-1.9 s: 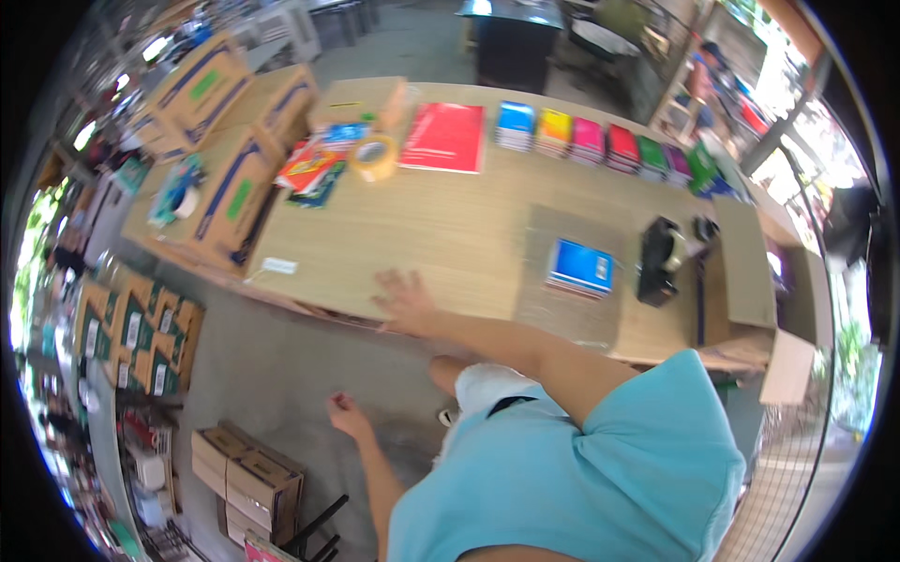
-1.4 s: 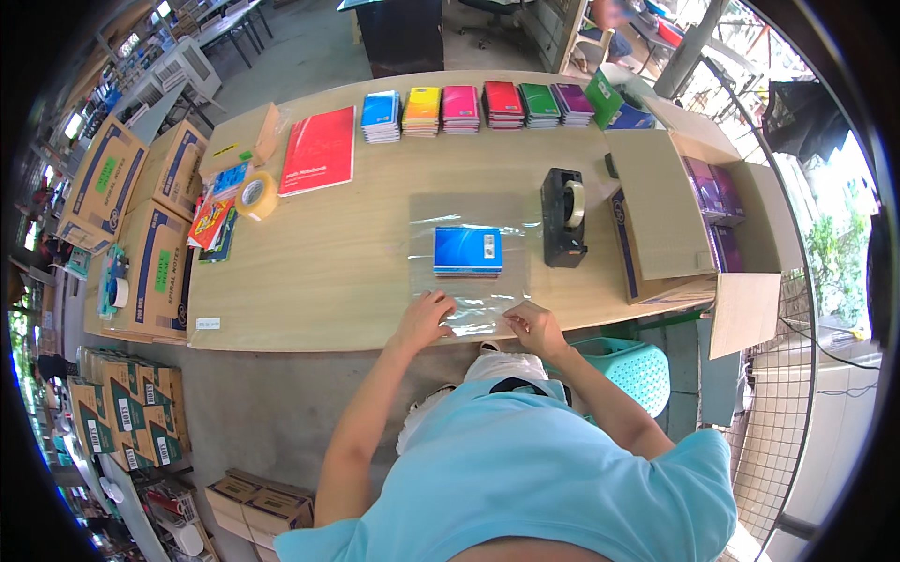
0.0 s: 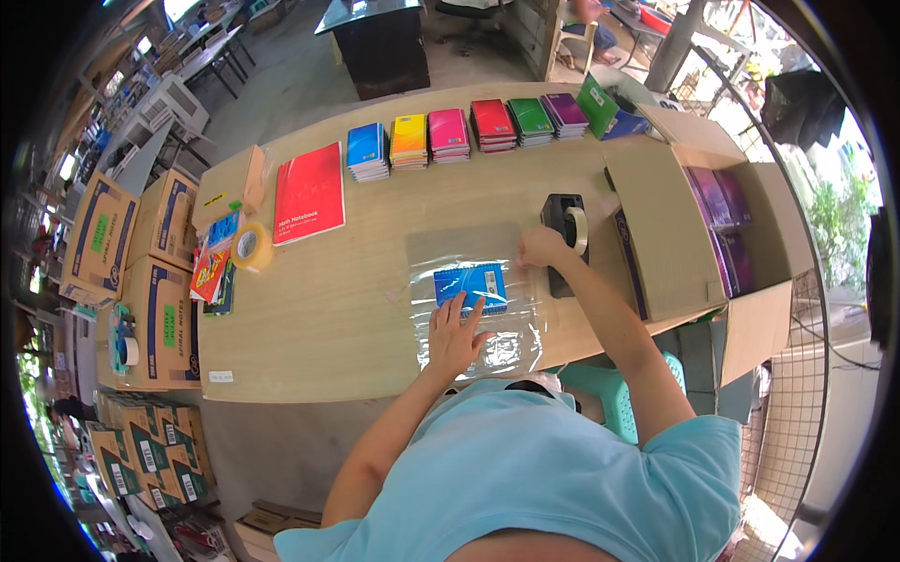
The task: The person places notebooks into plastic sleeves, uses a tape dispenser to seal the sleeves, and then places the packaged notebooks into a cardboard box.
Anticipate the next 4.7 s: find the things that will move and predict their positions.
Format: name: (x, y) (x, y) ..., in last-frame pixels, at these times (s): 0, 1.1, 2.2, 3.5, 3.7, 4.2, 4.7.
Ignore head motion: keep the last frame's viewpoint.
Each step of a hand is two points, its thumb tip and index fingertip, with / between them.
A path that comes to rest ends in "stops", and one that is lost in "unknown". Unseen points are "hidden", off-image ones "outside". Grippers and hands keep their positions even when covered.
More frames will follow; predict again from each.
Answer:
clear plastic wrapping sheet: (470, 270) (468, 267) (465, 285) (469, 291) (467, 290) (475, 292) (475, 289)
left hand: (491, 335)/(482, 300) (494, 337)/(489, 302) (498, 330)/(492, 295) (442, 267)/(432, 236) (394, 304)/(381, 279) (467, 324)/(469, 301) (468, 320)/(465, 300)
right hand: (516, 275)/(521, 271) (478, 237)/(477, 234) (475, 279)/(464, 275) (475, 322)/(466, 293) (474, 323)/(464, 294) (485, 324)/(475, 305) (588, 268)/(588, 274)

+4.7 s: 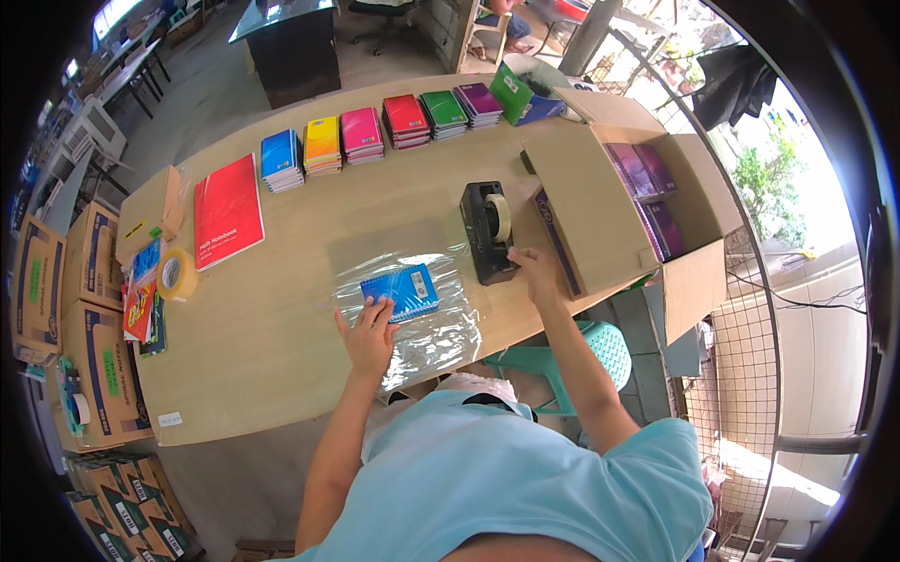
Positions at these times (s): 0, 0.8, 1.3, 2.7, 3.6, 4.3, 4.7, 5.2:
left hand: (397, 323)/(391, 304) (398, 325)/(394, 302) (398, 342)/(397, 333) (406, 338)/(375, 318) (380, 341)/(406, 317) (396, 344)/(414, 319) (423, 348)/(401, 323) (415, 309)/(403, 306)
right hand: (510, 253)/(510, 258) (407, 307)/(436, 252) (403, 278)/(397, 220) (449, 287)/(437, 287) (436, 294)/(438, 291) (414, 308)/(398, 253) (415, 305)/(402, 241) (424, 315)/(420, 252)

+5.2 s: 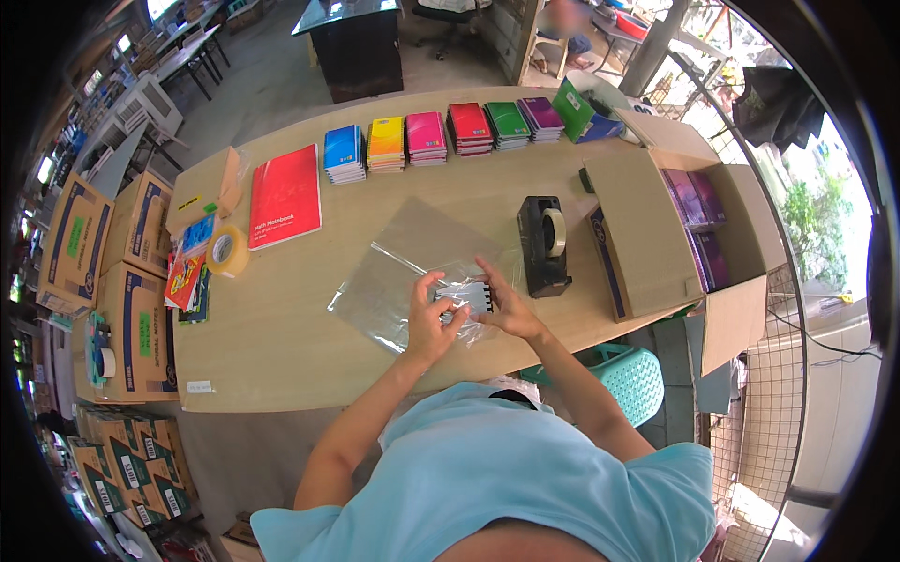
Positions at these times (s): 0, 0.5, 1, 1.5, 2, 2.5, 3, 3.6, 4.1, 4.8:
clear plastic wrapping sheet: (463, 299) (458, 298) (463, 304) (473, 300) (467, 304) (460, 300) (463, 304) (464, 305) (481, 303) (457, 306)
left hand: (467, 311)/(455, 306) (457, 312)/(451, 287) (453, 315)/(453, 303) (455, 312)/(456, 301) (455, 315)/(457, 301) (456, 309)/(439, 278) (460, 309)/(460, 301) (463, 312)/(445, 284) (470, 311)/(445, 247) (419, 332)/(420, 302)
right hand: (474, 318)/(478, 257) (467, 303)/(457, 273) (525, 291)/(524, 282) (555, 303)/(552, 309) (484, 299)/(488, 304) (465, 304)/(479, 248) (479, 294)/(494, 249) (477, 306)/(484, 323) (467, 344)/(461, 336) (467, 334)/(468, 282)

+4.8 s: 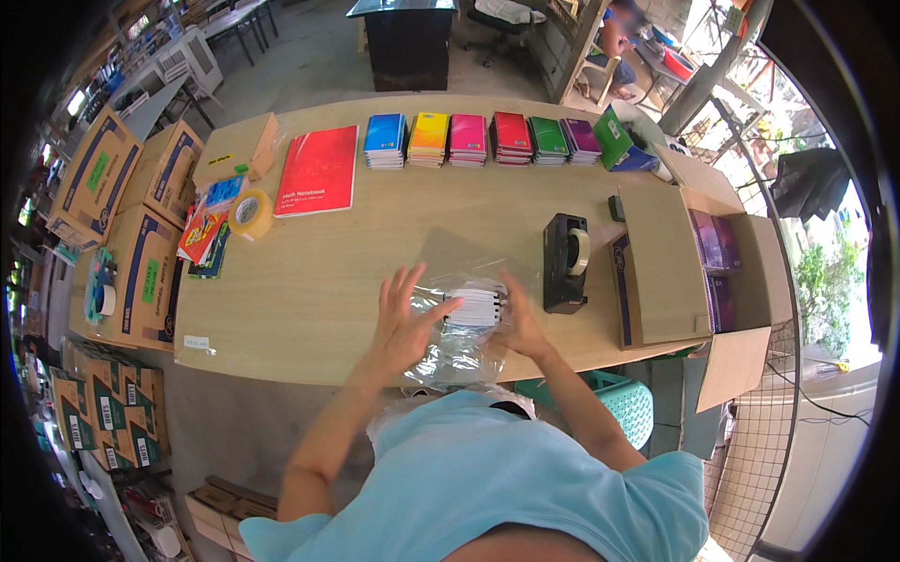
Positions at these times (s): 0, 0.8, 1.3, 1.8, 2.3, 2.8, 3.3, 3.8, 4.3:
left hand: (433, 326)/(440, 296) (469, 335)/(431, 303) (454, 345)/(466, 314) (438, 367)/(481, 334) (472, 334)/(469, 310) (478, 323)/(465, 315) (476, 316)/(453, 279) (472, 317)/(472, 311) (474, 317)/(470, 316)
right hand: (478, 336)/(488, 285) (486, 338)/(499, 280) (507, 299)/(497, 297) (482, 311)/(480, 307) (475, 314)/(476, 262) (481, 290)/(484, 262) (483, 300)/(480, 274) (486, 333)/(482, 328) (573, 288)/(573, 291)

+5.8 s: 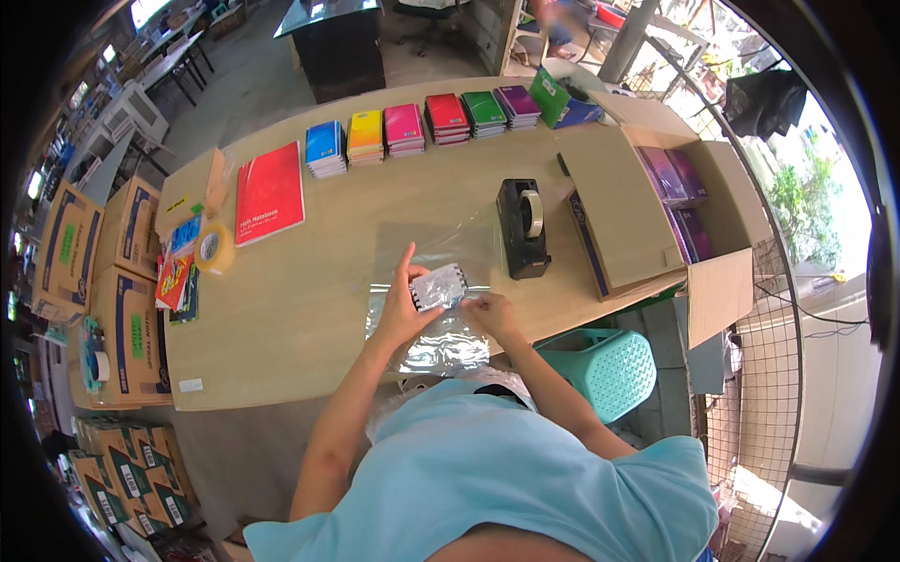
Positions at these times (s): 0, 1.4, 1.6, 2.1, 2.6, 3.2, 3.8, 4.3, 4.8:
bunch of assorted small spiral notebooks: hidden hidden hidden (327, 149) (321, 157) (386, 168) (378, 177) (381, 189) (379, 185)
small red spiral notebook: (446, 112) (446, 112) (446, 112) (446, 112) (446, 112) (434, 112) (378, 177) (381, 188) (381, 187)
small pink spiral notebook: (402, 122) (402, 122) (402, 122) (402, 122) (402, 122) (402, 122) (408, 125) (400, 131) (389, 144)
left hand: (442, 310)/(421, 254) (441, 332)/(419, 293) (407, 287)/(384, 263) (323, 163)/(309, 160) (309, 150)/(318, 148) (363, 163)/(380, 159) (363, 171)/(367, 169) (368, 180)/(372, 180) (353, 180)/(370, 175)
right hand: (468, 298)/(468, 312) (698, 191)/(703, 150) (564, 149)/(524, 98) (336, 139)/(348, 135) (356, 121)/(365, 121) (439, 112)/(454, 115) (421, 125)/(431, 120) (403, 136)/(422, 131) (393, 151)/(408, 136)

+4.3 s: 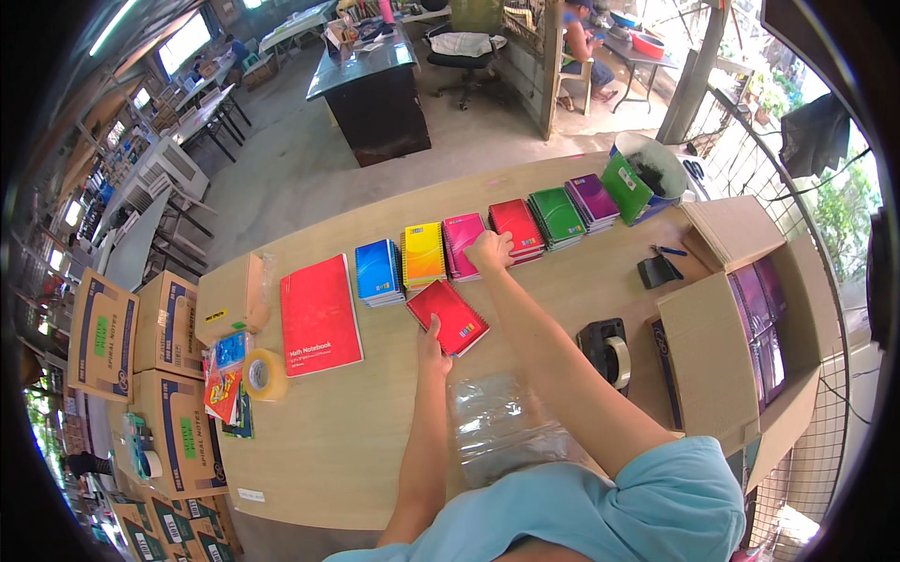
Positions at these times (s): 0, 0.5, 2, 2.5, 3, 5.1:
bunch of assorted small spiral notebooks: (449, 319) (448, 324) (491, 333) (476, 343) (453, 351) (532, 447)
small pink spiral notebook: (465, 243) (456, 276) hidden hidden hidden hidden
small yellow spiral notebook: (423, 251) (423, 251) (423, 251) (423, 251) (447, 303) hidden
left hand: (434, 312)/(437, 305) (418, 322)/(436, 309) (482, 331)/(482, 319) (470, 346)/(464, 334) (419, 339)/(437, 327) (543, 469)/(513, 423)
right hand: (470, 249)/(490, 240) (462, 284)/(478, 260) (597, 208)/(606, 204) (437, 247)/(459, 237) (447, 301)/(461, 276) (532, 477)/(548, 411)

